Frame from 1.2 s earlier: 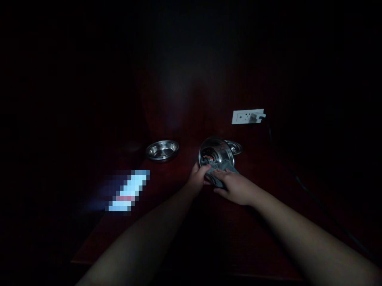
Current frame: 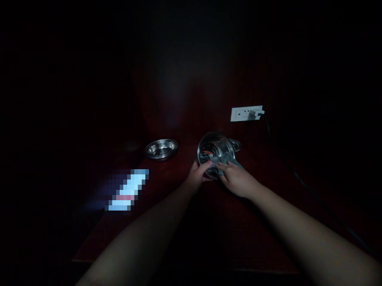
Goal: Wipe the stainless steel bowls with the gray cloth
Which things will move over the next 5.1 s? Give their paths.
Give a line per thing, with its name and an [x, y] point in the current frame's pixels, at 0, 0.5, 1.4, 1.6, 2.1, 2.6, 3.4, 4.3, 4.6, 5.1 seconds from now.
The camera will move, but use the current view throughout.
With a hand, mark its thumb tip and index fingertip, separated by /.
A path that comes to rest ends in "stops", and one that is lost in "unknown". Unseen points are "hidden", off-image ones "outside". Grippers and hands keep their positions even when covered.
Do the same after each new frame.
deep stainless steel bowl: [216, 154] [220, 155] [226, 163] [222, 163] [217, 160] [220, 159] [226, 164] [222, 159] [219, 158] [219, 158]
gray cloth: [217, 168] [214, 170] [219, 158] [220, 160] [213, 174] [212, 173] [219, 161] [223, 172] [223, 170] [214, 174]
left hand: [210, 161]/[210, 157] [206, 156]/[216, 158] [213, 168]/[219, 167] [211, 167]/[214, 163] [206, 161]/[205, 156] [209, 159]/[211, 156] [217, 174]/[216, 161] [221, 173]/[214, 159] [222, 173]/[216, 160] [212, 159]/[212, 158]
right hand: [219, 174]/[213, 168] [214, 173]/[205, 170] [226, 169]/[219, 155] [227, 171]/[222, 163] [223, 181]/[215, 179] [214, 180]/[205, 173] [220, 171]/[218, 156] [222, 174]/[223, 178] [219, 172]/[221, 179] [215, 179]/[212, 179]

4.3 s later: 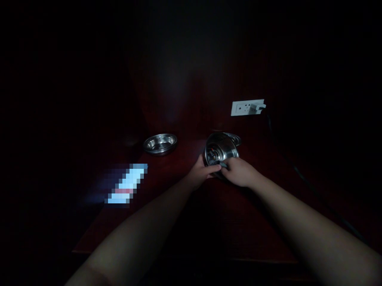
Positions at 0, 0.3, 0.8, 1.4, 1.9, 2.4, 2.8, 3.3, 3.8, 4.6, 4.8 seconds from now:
gray cloth: [223, 166] [222, 165] [213, 168] [212, 166] [210, 168] [213, 169] [213, 169] [212, 167] [215, 171] [212, 167] [212, 168]
left hand: [221, 167]/[213, 153] [221, 167]/[215, 154] [211, 153]/[211, 152] [208, 152]/[218, 156] [203, 150]/[219, 153] [205, 151]/[220, 153] [210, 154]/[214, 151] [204, 151]/[212, 150] stops
right hand: [221, 168]/[222, 173] [219, 167]/[220, 173] [214, 173]/[211, 173] [215, 172]/[211, 172] [218, 178]/[208, 176] [222, 175]/[209, 174] [219, 173]/[206, 167] [220, 176]/[204, 166] [224, 176]/[211, 174] [220, 174]/[205, 168] [220, 175]/[205, 169]

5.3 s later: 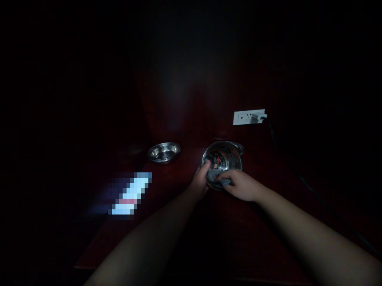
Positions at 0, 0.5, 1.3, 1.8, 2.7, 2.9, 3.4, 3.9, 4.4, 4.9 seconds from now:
right hand: [225, 186]/[213, 184] [224, 185]/[215, 186] [225, 186]/[214, 184] [224, 185]/[220, 186] [225, 186]/[222, 185] [224, 186]/[222, 185] [224, 186]/[223, 185] [224, 186]/[222, 185] [224, 185]/[222, 184] [224, 184]/[218, 182]

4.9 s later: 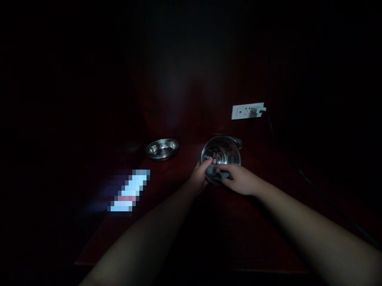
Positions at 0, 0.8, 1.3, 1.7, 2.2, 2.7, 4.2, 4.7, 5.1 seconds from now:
gray cloth: [216, 172] [221, 159] [218, 160] [218, 174] [216, 173] [216, 173] [218, 166] [214, 168] [213, 171]
left hand: [212, 159]/[214, 155] [214, 164]/[218, 159] [214, 169]/[217, 162] [213, 167]/[213, 159] [211, 159]/[213, 157] [211, 159]/[213, 158] [220, 170]/[213, 156] [207, 157]/[218, 159] [208, 156]/[217, 158]
right hand: [222, 178]/[216, 177] [224, 171]/[213, 159] [226, 170]/[219, 160] [225, 176]/[220, 179] [218, 178]/[217, 180] [218, 178]/[218, 180] [222, 175]/[216, 169] [217, 175]/[207, 171] [217, 177]/[210, 177]

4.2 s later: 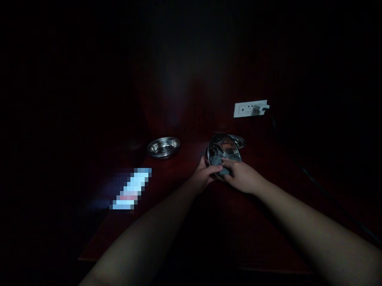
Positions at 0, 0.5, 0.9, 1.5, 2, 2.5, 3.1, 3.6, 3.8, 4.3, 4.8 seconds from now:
left hand: [221, 168]/[215, 154] [208, 155]/[220, 157] [209, 154]/[218, 156] [214, 159]/[215, 158] [215, 161]/[214, 155] [213, 156]/[218, 154] [211, 154]/[219, 152] [213, 156]/[216, 152] [214, 157]/[216, 153] [218, 161]/[218, 155] [219, 160]/[217, 155]
right hand: [223, 174]/[217, 167] [218, 173]/[209, 169] [218, 175]/[211, 175] [223, 173]/[223, 177] [223, 170]/[221, 172] [219, 173]/[216, 176] [220, 178]/[217, 178] [223, 173]/[223, 176] [222, 173]/[224, 176] [221, 173]/[221, 174] [221, 176]/[220, 175]

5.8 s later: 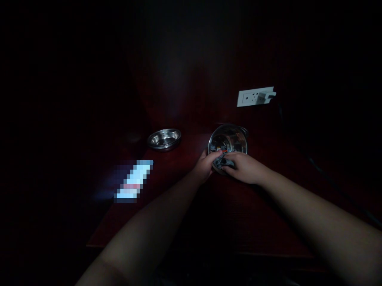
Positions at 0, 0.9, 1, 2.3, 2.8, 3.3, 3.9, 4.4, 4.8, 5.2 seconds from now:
deep stainless steel bowl: [227, 149] [229, 148] [229, 149] [225, 149] [223, 148] [221, 148] [226, 140] [223, 146] [221, 141] [224, 143]
left hand: [223, 151]/[221, 146] [225, 156]/[221, 146] [223, 154]/[222, 147] [217, 155]/[216, 149] [208, 145]/[213, 145] [207, 144]/[211, 144] [214, 148]/[216, 143] [206, 143]/[216, 142] [212, 148]/[212, 140] [207, 144]/[217, 142]
right hand: [224, 168]/[220, 166] [225, 163]/[218, 164] [224, 162]/[217, 163] [232, 163]/[226, 165] [221, 168]/[212, 165] [227, 171]/[216, 167] [221, 160]/[212, 159] [224, 169]/[211, 164] unknown

